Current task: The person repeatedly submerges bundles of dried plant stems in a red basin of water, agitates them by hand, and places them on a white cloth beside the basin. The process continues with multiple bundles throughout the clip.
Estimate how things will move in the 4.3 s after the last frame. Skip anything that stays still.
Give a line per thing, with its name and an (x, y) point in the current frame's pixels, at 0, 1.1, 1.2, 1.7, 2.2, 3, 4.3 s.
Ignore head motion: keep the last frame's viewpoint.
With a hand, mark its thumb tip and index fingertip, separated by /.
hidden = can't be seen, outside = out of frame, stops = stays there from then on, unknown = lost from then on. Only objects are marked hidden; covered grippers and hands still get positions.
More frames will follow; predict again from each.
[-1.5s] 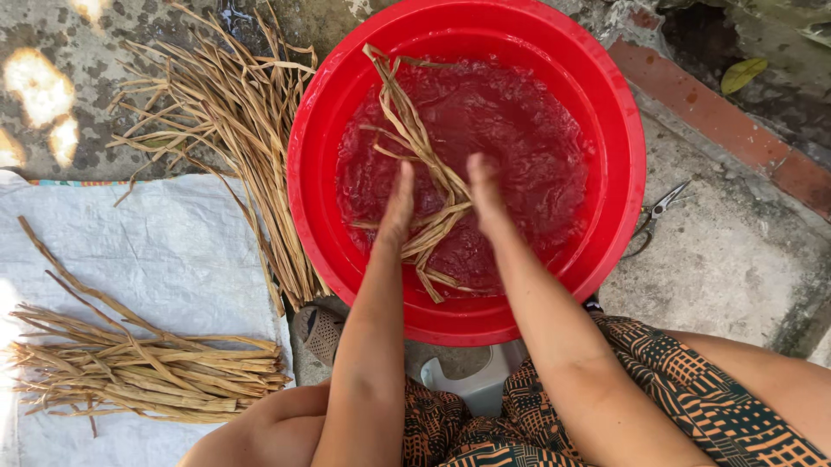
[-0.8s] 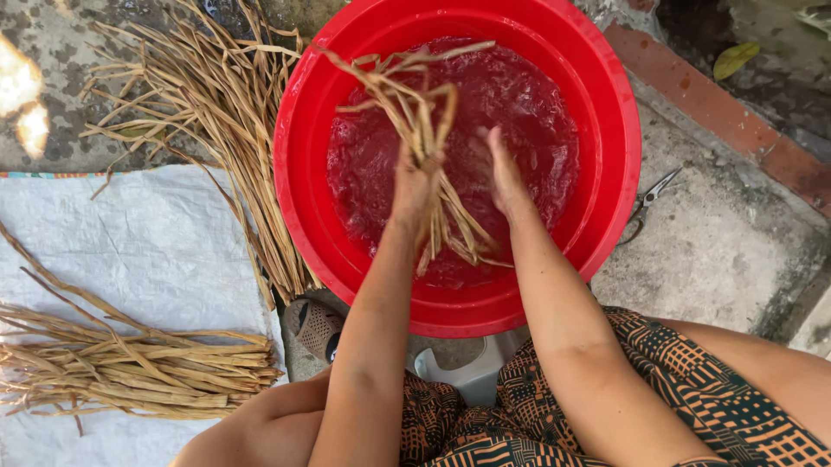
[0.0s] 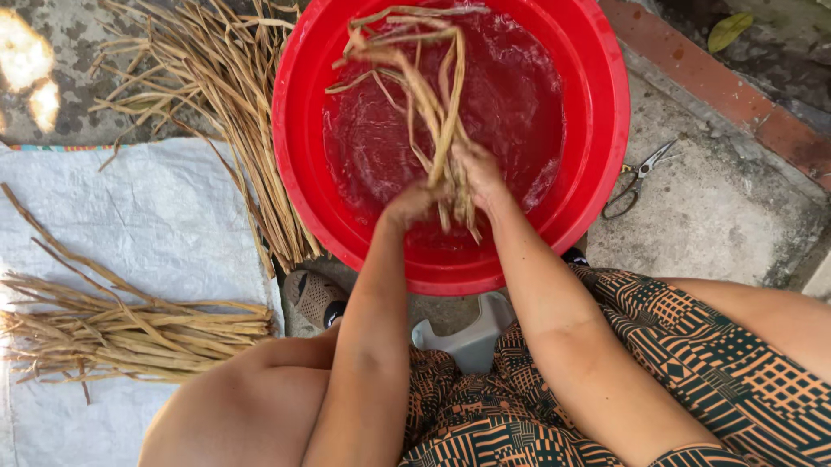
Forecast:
bundle of dried plant stems: (438, 123) (438, 125) (442, 121) (430, 124) (426, 125) (450, 87) (446, 103)
left hand: (459, 187)/(457, 188) (447, 187)/(444, 180) (443, 179)/(445, 177) (430, 161)/(433, 157) (434, 160)/(432, 152) (418, 176)/(403, 175) (462, 158)/(450, 173)
right hand: (449, 142)/(448, 145) (453, 184)/(452, 182) (454, 171)/(445, 164) (433, 199)/(431, 192) (425, 210)/(421, 202) (467, 159)/(464, 163) (425, 163)/(433, 177)

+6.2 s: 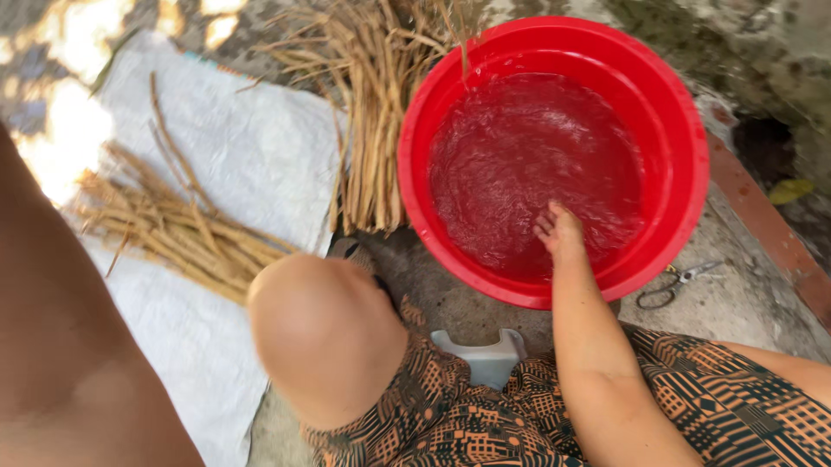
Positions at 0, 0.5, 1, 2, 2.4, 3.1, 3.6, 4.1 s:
bundle of dried plant stems: (454, 19) (100, 208) (169, 232) hidden hidden hidden hidden hidden
bundle of dried plant stems: hidden hidden hidden (339, 126) (222, 1) (471, 141) (477, 164) (483, 154)
left hand: (209, 34)/(173, 35) (149, 230)/(147, 248) (256, 254)/(228, 263) (348, 171)/(339, 162) (266, 29)/(249, 4) (480, 210)/(474, 196) (499, 195)/(486, 209) (491, 182)/(505, 193)
right hand: (551, 195)/(550, 192) (556, 203)/(550, 198) (553, 217)/(550, 211) (531, 233)/(526, 230) (518, 219)/(512, 213) (560, 217)/(560, 216) (511, 223)/(503, 221) (491, 190)/(505, 183)

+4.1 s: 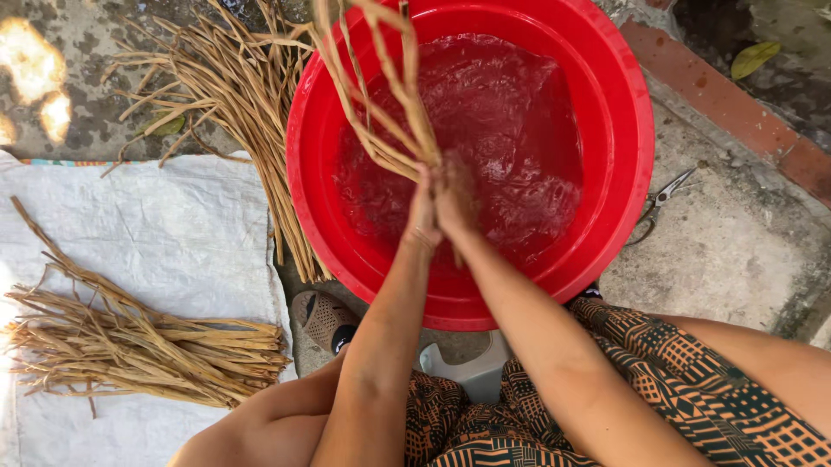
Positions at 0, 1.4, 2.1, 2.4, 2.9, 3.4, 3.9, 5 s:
bundle of dried plant stems: (409, 136) (446, 152) (399, 150) (424, 130) (446, 135) (487, 200) (453, 186) (465, 230)
left hand: (426, 170)/(449, 165) (466, 203)/(459, 197) (404, 148)/(434, 147) (410, 147)/(445, 167) (465, 171)/(461, 175) (472, 196)/(475, 202) (435, 157)/(455, 166) (403, 165)/(418, 151)
right hand: (432, 173)/(445, 155) (480, 145)/(484, 150) (413, 162)/(405, 160) (430, 157)/(419, 158) (463, 151)/(466, 144) (465, 166)/(479, 155) (443, 140)/(463, 124) (425, 160)/(416, 158)

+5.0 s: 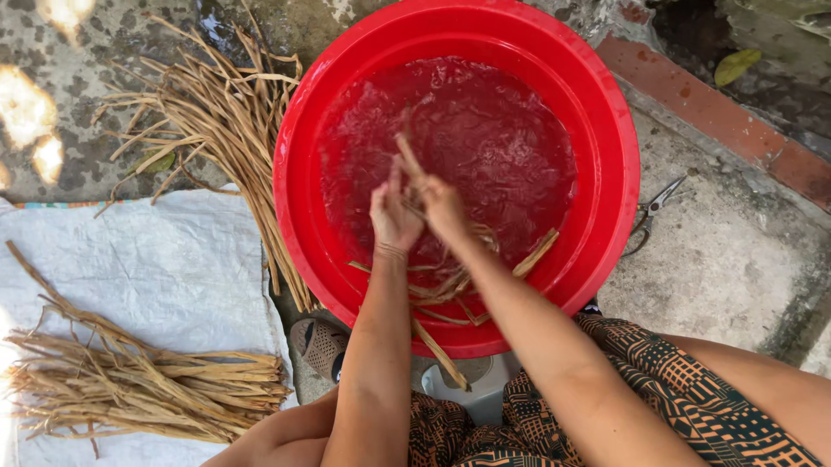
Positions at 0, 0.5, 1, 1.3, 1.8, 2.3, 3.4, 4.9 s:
bundle of dried plant stems: (461, 246) (468, 249) (472, 189) (452, 201) (414, 138) (415, 147) (441, 161) (472, 131)
left hand: (395, 187)/(410, 171) (409, 179)/(436, 181) (468, 112)/(468, 111) (388, 168)/(361, 146) (420, 170)/(399, 147) (404, 176)/(402, 175) (429, 221)/(428, 228) (395, 212)/(408, 190)
right hand: (416, 180)/(407, 178) (415, 189)/(402, 168) (509, 100)/(486, 78) (514, 142)/(512, 151) (446, 158)/(455, 132) (470, 165)/(460, 170) (427, 251)/(432, 254) (454, 190)/(455, 188)

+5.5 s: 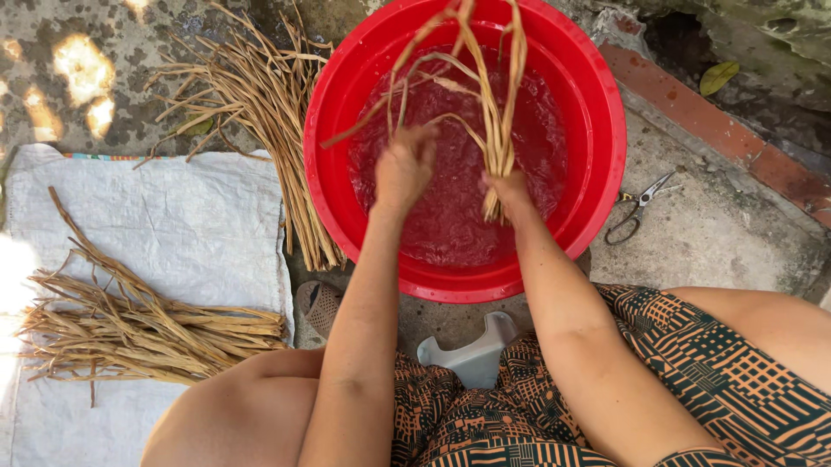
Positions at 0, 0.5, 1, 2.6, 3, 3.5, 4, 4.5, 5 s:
bundle of dried plant stems: (497, 117) (478, 128) (493, 166) hidden (156, 326) (163, 322) stops
bundle of dried plant stems: hidden hidden hidden hidden hidden hidden hidden (270, 186) (128, 166)
left hand: (429, 149)/(432, 138) (471, 218)/(449, 190) (433, 202)/(430, 183) unknown
right hand: (475, 175)/(478, 172) (444, 182)/(445, 182) (535, 131)/(526, 135) (498, 166)/(492, 163) (510, 175)/(504, 169) (491, 185)/(486, 180) (484, 192)/(477, 187) (463, 190)/(458, 186) (456, 188)/(447, 184)

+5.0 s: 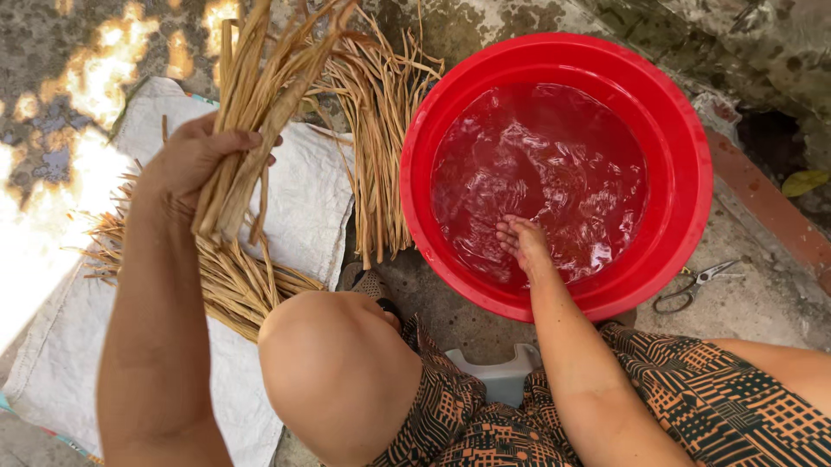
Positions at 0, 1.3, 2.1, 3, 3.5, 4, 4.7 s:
bundle of dried plant stems: (260, 110) (495, 161) (487, 162) (515, 179) (533, 209) (517, 179) (531, 205)
left hand: (251, 134)/(259, 119) (492, 210)/(500, 231) (488, 195)/(499, 192) (529, 235)/(518, 233) (524, 227)/(522, 243) (497, 190)/(518, 202) (533, 236)/(521, 224)
right hand: (512, 219)/(504, 214) (496, 220)/(495, 223) (476, 200)/(474, 186) (547, 200)/(541, 210) (522, 215)/(522, 216) (520, 177)/(534, 168) (551, 180)/(554, 182)

